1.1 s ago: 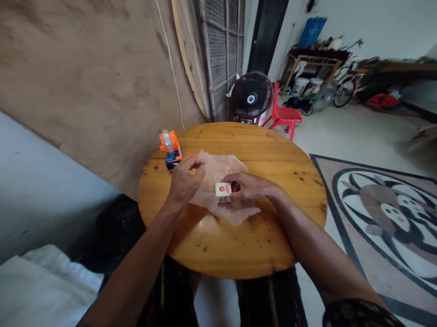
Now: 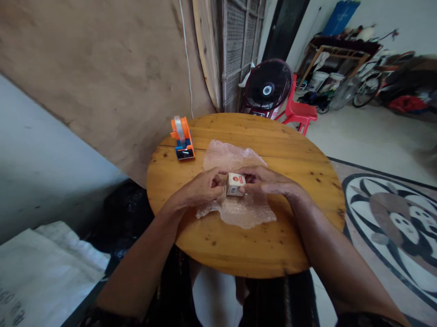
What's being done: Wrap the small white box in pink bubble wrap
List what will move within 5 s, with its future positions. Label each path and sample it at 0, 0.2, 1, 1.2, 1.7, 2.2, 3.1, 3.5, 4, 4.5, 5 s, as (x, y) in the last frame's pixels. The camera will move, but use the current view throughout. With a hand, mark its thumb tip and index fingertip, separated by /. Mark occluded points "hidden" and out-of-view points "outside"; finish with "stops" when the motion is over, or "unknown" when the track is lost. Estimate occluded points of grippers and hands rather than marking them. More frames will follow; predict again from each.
small white box: (236, 184) (238, 184) (277, 186) (291, 187) stops
pink bubble wrap sheet: (236, 184) (237, 192) (230, 194) (230, 195) (230, 189) (230, 188) (234, 187) (233, 185) (233, 189) (233, 186) (233, 185)
left hand: (220, 191)/(231, 177) (223, 191)/(235, 180) (224, 197)/(228, 190) (225, 197)/(230, 188) (222, 187)/(228, 180) (220, 180)/(222, 178) (228, 195)/(232, 185) (228, 196)/(231, 183) (228, 196)/(230, 185) (227, 197)/(231, 185) (232, 179)/(235, 178)

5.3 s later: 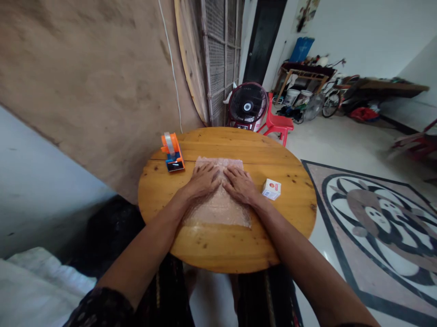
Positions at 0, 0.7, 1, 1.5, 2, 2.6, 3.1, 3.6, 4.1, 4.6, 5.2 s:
left hand: (220, 181)/(221, 172) (219, 183)/(218, 176) (221, 184)/(226, 175) (223, 185)/(224, 175) (221, 180)/(221, 174) (223, 183)/(225, 172) (222, 185)/(224, 177) (221, 185)/(223, 178) (221, 187)/(222, 180) (218, 186)/(220, 178) (216, 188)/(220, 182)

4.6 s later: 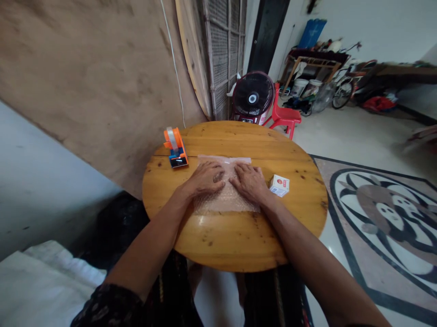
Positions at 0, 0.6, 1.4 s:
right hand: (231, 178)/(234, 169) (234, 176)/(237, 169) (241, 172)/(240, 172)

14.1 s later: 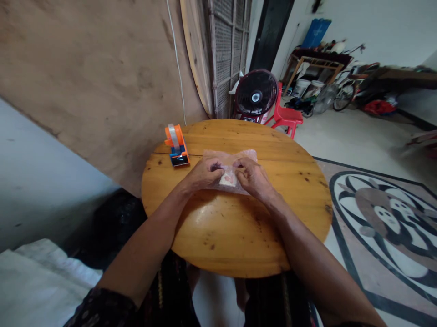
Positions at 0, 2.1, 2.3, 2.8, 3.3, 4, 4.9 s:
left hand: (223, 172)/(222, 173) (216, 171)/(213, 168) (214, 173)/(205, 167) (212, 177)/(206, 177) (221, 173)/(215, 172) (229, 171)/(227, 174) (228, 180)/(232, 178)
right hand: (240, 172)/(233, 167) (227, 187)/(225, 174) stops

